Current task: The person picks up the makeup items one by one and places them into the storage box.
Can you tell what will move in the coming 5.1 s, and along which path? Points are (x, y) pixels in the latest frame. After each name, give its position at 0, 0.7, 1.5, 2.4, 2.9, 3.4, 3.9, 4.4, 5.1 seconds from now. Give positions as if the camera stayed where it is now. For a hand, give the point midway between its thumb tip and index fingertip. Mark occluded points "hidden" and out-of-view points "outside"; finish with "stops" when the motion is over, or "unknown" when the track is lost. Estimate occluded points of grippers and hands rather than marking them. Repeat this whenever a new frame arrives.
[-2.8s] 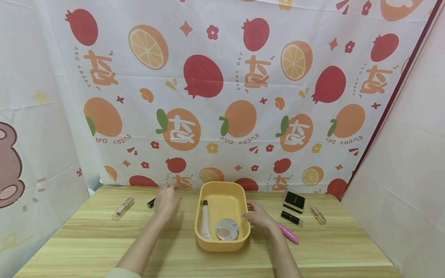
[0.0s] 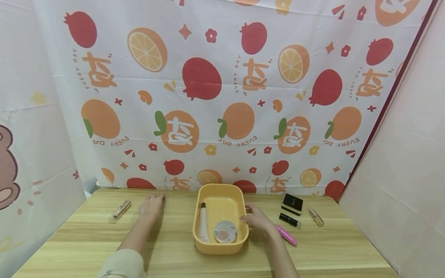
black lipstick with gold band: (160, 201) (160, 199) (165, 194) (172, 192) (174, 193) (177, 192) (180, 191) (187, 191) (191, 190)
left hand: (147, 201) (149, 197) (155, 194) (161, 192) (163, 192) (165, 191) (170, 191) (175, 189) (181, 189)

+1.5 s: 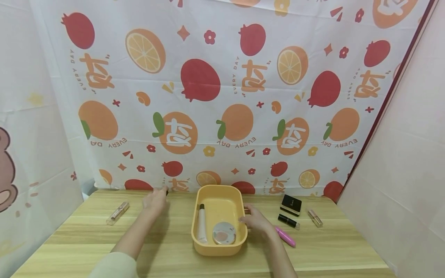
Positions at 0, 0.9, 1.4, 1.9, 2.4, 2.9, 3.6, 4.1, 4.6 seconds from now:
black lipstick with gold band: (163, 196) (171, 194) (173, 195) (175, 194) (179, 193) (185, 192) (190, 192) (195, 193) (199, 192)
left hand: (153, 196) (160, 194) (161, 193) (164, 192) (168, 193) (174, 191) (180, 191) (184, 191) (189, 193)

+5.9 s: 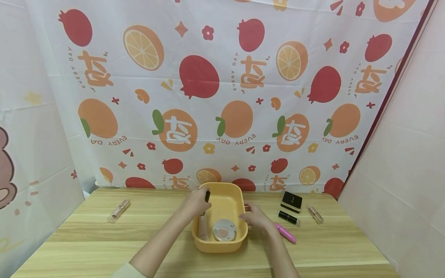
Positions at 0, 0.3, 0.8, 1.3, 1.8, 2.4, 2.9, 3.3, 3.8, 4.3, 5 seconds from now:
black lipstick with gold band: (207, 198) (207, 200) (207, 202) (208, 204) (209, 207) (233, 207) stops
left hand: (197, 198) (197, 199) (198, 201) (199, 203) (199, 206) (199, 206) (200, 204) (200, 201) (199, 198) (196, 196) (188, 195)

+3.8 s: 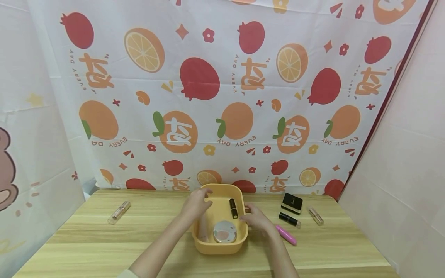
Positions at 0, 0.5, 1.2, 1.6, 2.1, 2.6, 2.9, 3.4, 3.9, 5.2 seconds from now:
left hand: (199, 199) (197, 198) (188, 196) (185, 195) (178, 195) (171, 195) (166, 196) (159, 197) (148, 197) (132, 199)

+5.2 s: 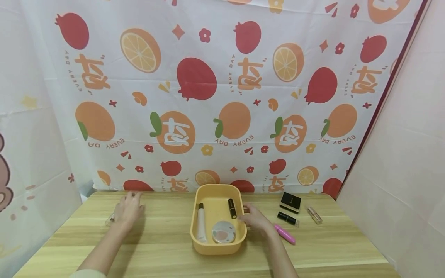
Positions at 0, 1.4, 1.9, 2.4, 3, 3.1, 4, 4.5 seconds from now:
clear pink and gold lip gloss: (114, 215) hidden hidden hidden (143, 198) (144, 198) (152, 194) (155, 195)

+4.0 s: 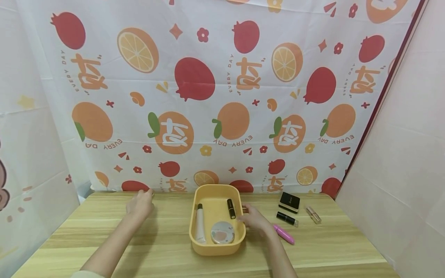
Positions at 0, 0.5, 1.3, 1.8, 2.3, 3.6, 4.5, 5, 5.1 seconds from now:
clear pink and gold lip gloss: (150, 195) (153, 196) (159, 194) (162, 194) (166, 193) (173, 192) (180, 193) (183, 193) (184, 193)
left hand: (138, 200) (140, 198) (145, 197) (148, 198) (150, 197) (160, 195) (168, 196) (172, 196) (173, 195)

